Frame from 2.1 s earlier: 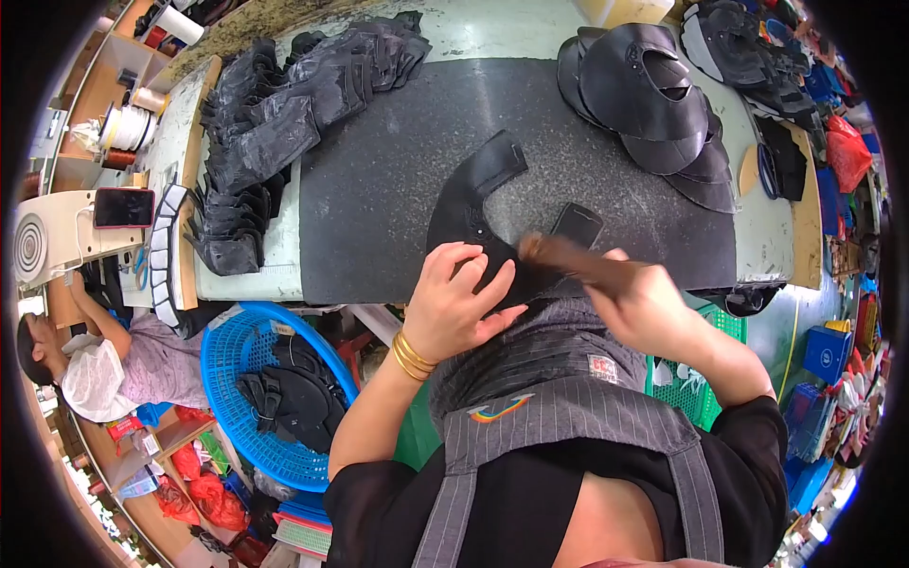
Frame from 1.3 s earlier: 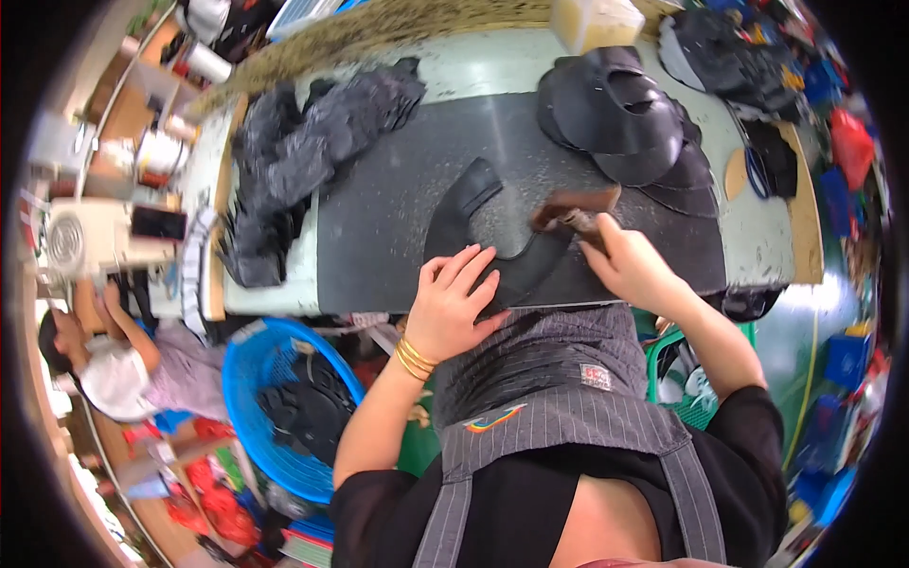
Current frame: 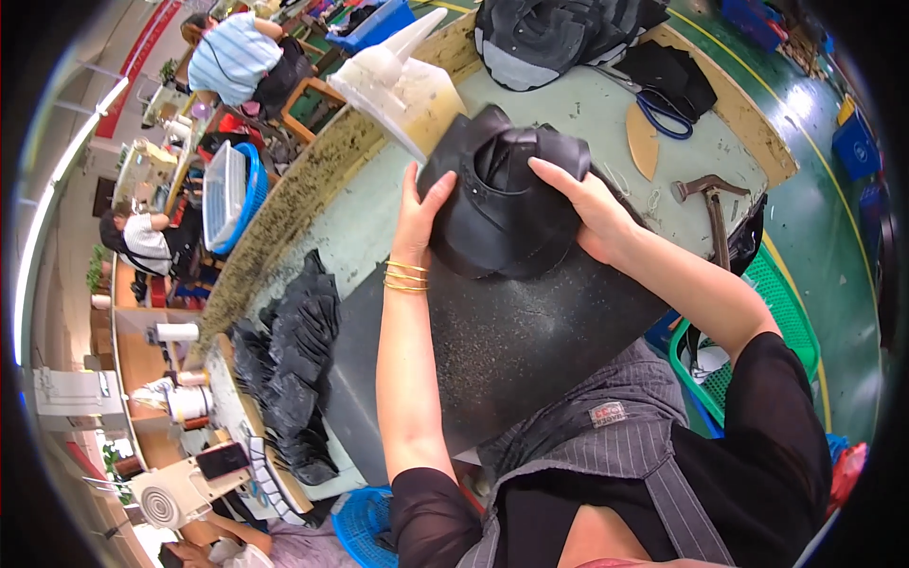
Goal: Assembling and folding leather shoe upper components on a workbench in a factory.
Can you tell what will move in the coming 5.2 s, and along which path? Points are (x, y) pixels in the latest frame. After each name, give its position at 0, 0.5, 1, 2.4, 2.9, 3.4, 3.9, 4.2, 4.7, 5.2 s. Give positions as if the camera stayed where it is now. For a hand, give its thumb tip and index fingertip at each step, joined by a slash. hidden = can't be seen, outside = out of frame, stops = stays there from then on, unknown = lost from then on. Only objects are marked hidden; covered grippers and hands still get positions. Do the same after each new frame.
stack of glossy black leather uppers: (504, 196) (471, 255) (512, 246) (426, 540) hidden hidden hidden (382, 534) stops
stack of dark uppers with white toe patches: (554, 28) (554, 28) (554, 28) (554, 28) (554, 28) (567, 21) (559, 22) (565, 20) (397, 306) (383, 288)
plastic glue jug with spout: (405, 97) (405, 97) (405, 97) (405, 97) (405, 97) (405, 97) (405, 97) (405, 97) (405, 97) (417, 82)
left hand: (447, 178)/(417, 165) (470, 349)/(425, 264) (467, 364)/(419, 275) (394, 507)/(389, 503) (386, 514)/(380, 516) (330, 502)/(325, 504) (320, 510)/(312, 512) (333, 441)/(316, 426) (425, 442)/(394, 387) (363, 373)/(337, 337)
right hand: (536, 163)/(529, 157) (561, 289)/(522, 134) (564, 176)/(541, 179) (510, 288)/(510, 260) (540, 213)/(553, 197) (612, 21)/(635, 36) (583, 19)/outside outside (433, 252)/(412, 192) (384, 147)/(388, 139)

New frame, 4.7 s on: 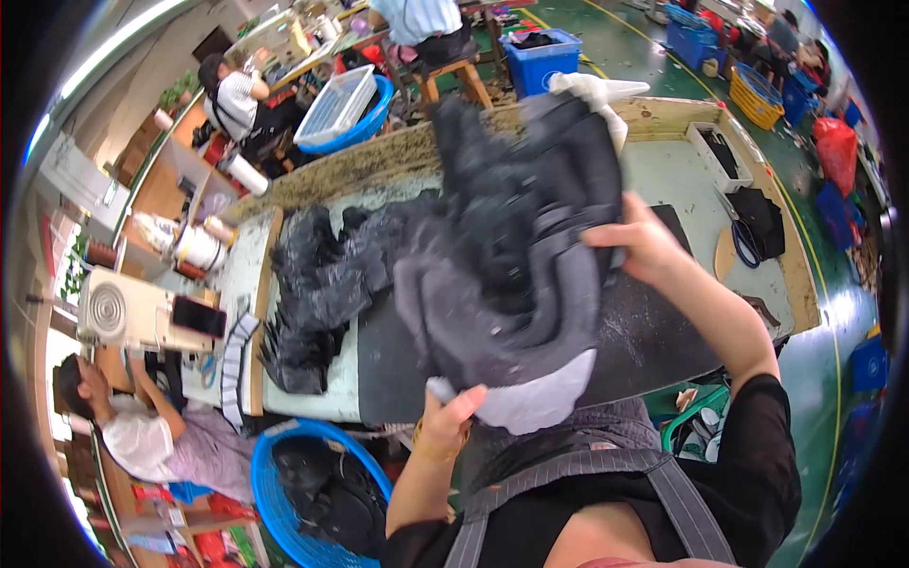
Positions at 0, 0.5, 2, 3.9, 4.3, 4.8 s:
stack of dark uppers with white toe patches: (508, 270) (476, 258) (473, 246) stops
plastic glue jug with spout: (596, 111) (592, 122) (657, 141) stops
black leather upper with white toe patch: hidden hidden (363, 326) (482, 342) (600, 374) (579, 394)
left hand: (484, 394)/(468, 335) (429, 314)/(416, 273) (357, 329)/(357, 315) (477, 324)/(478, 338) (568, 403)/(571, 346) (544, 434)/(565, 419)
right hand: (586, 237)/(581, 190) (536, 153)/(541, 148) (470, 285)/(467, 269) (562, 421)/(528, 401) (616, 352)/(603, 351) (595, 387)/(569, 389)

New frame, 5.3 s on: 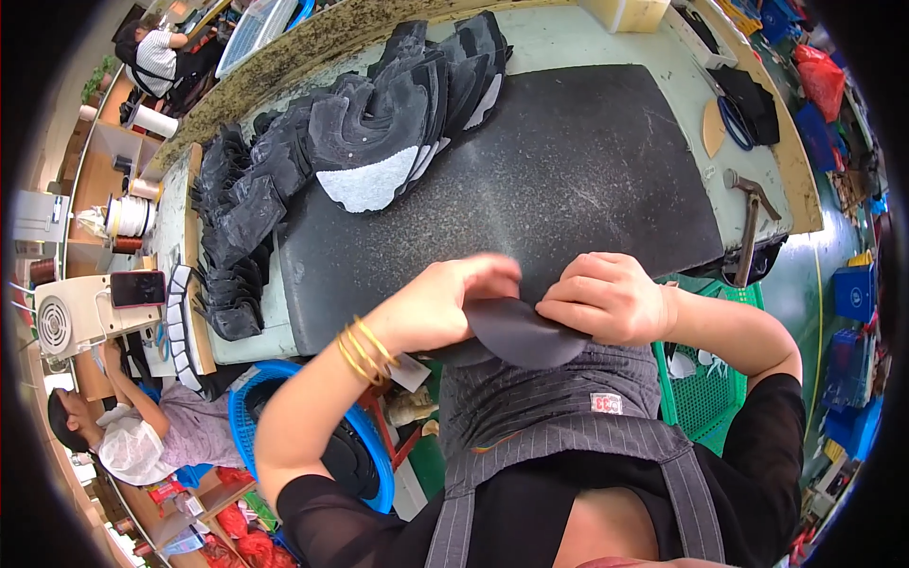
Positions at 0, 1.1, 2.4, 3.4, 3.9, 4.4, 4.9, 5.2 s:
black leather upper with white toe patch: (523, 329) (525, 279) (537, 275) (534, 277) (534, 275) (534, 277) (533, 283) (552, 279)
left hand: (487, 327)/(504, 274) (499, 272)/(515, 257) (550, 314)/(563, 286) (593, 302)/(600, 247) (596, 294)/(601, 247) (597, 298)/(605, 255) (598, 312)/(597, 275) (535, 341)/(550, 308)
right hand: (573, 325)/(547, 308) (576, 279)/(556, 262) (609, 285)/(597, 276) (634, 246)/(604, 222) (638, 250)/(611, 222) (639, 254)/(613, 224) (627, 304)/(609, 241) (623, 329)/(596, 253)

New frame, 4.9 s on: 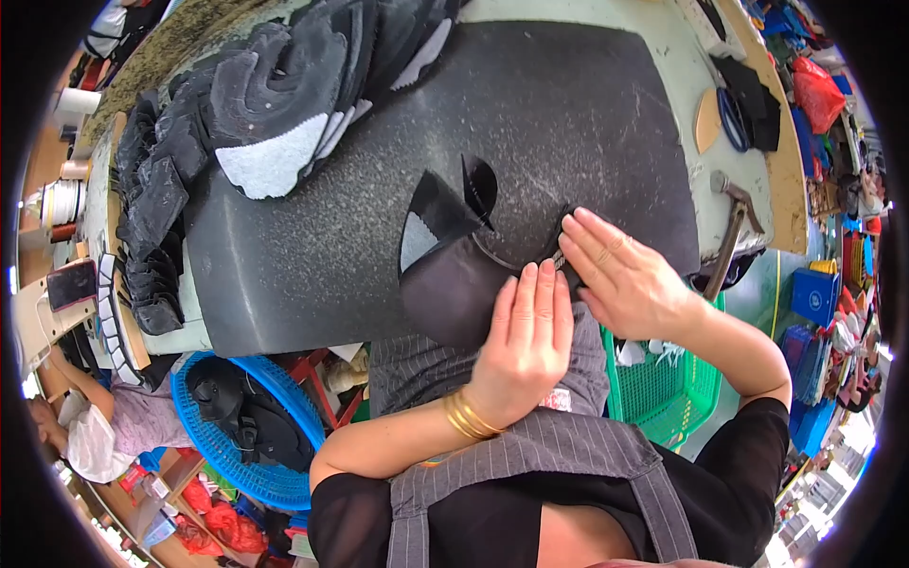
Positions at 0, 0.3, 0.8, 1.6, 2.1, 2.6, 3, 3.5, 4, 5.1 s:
stack of dark uppers with white toe patches: (315, 78) (315, 78) (315, 78) (315, 78) (315, 78) (315, 78) (315, 78) (315, 78) (315, 78) (351, 46)
black leather upper with white toe patch: (469, 281) (490, 281) (527, 228) (531, 235) (518, 240) (518, 250) (509, 254) (511, 255) (516, 262) (620, 40)
left hand: (544, 322)/(547, 279) (467, 352)/(486, 317) (439, 257)/(442, 197) (423, 306)/(441, 287) (483, 344)/(471, 295) (396, 260)/(436, 243) (391, 272)/(417, 252) (389, 265)/(410, 248) (388, 285)/(413, 238) (343, 89)/(317, 83)
right hand: (580, 312)/(566, 239) (571, 344)/(549, 255) (505, 291)/(516, 246) (499, 306)/(489, 271) (496, 309)/(493, 284) (497, 322)/(478, 279) (472, 328)/(453, 270) (455, 331)/(440, 259) (461, 355)/(428, 285) (453, 65)/(448, 24)

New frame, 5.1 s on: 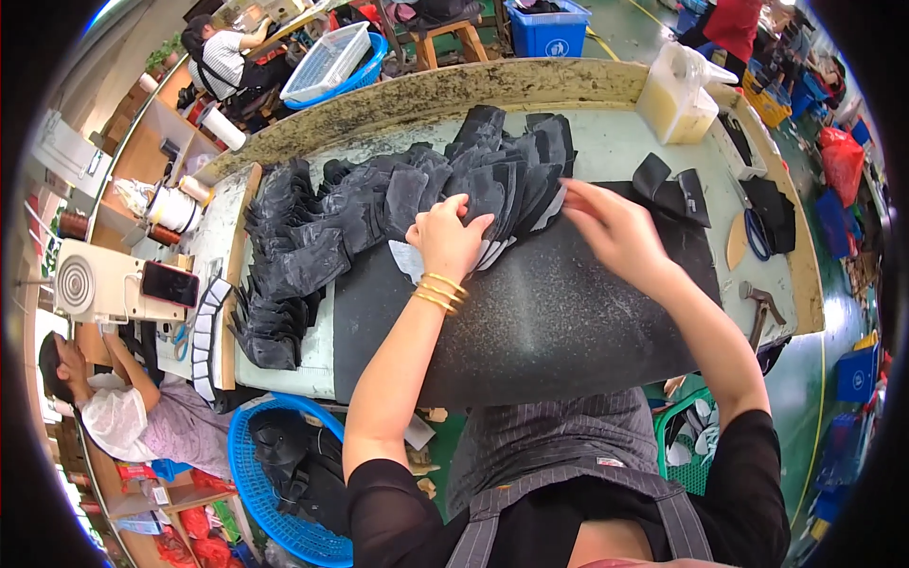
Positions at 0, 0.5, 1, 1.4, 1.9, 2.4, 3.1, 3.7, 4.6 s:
black leather upper with white toe patch: hidden (430, 206) (307, 284) (595, 335) (574, 381) (541, 428) (552, 375) (552, 372) (550, 356)
left hand: (483, 217)/(462, 207) (505, 203)/(494, 202) (270, 273)/(272, 284) (596, 411)/(573, 300) (547, 414)/(573, 394) (522, 407)/(496, 313) (538, 372)/(543, 360) (526, 382)/(545, 358) (549, 398)/(571, 371)
right hand: (570, 217)/(566, 186) (532, 203)/(528, 171) (486, 328)/(470, 256) (598, 290)/(620, 306) (588, 344)/(564, 388) (589, 413)/(568, 400) (596, 375)/(575, 358) (595, 374)/(573, 361) (610, 390)/(600, 379)

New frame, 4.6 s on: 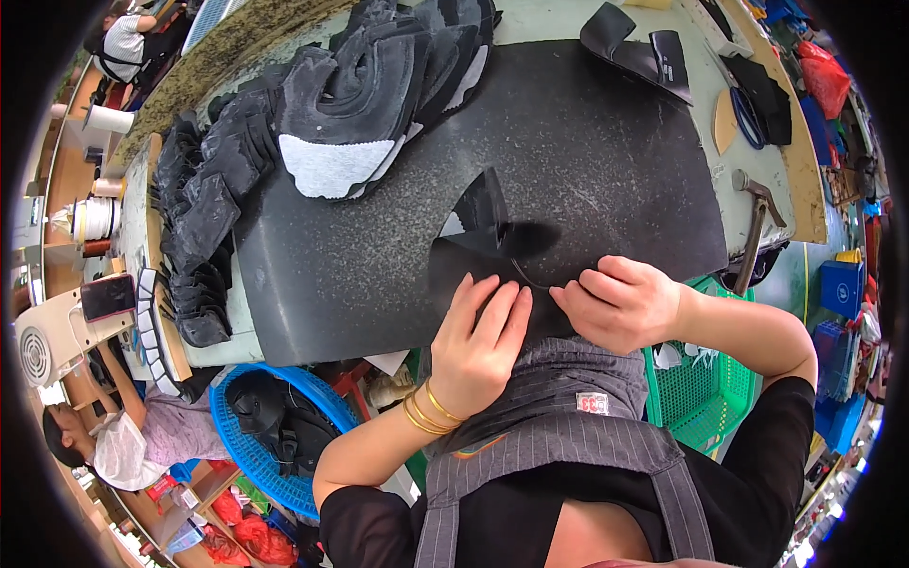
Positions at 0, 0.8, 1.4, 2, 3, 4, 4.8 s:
black leather upper with white toe patch: (497, 273) (496, 270) (500, 268) (499, 279) (554, 272) (544, 280) (564, 271)
left hand: (504, 327)/(526, 292) (552, 316)/(567, 280) (561, 315)/(570, 283) (504, 347)/(525, 308) (444, 314)/(465, 292) (423, 300)/(438, 288) (482, 338)/(492, 292)
right hand: (582, 310)/(567, 298) (607, 288)/(591, 266) (620, 292)/(599, 261) (580, 365)/(571, 285) (526, 340)/(501, 303) (500, 351)/(470, 289) (536, 344)/(491, 321)

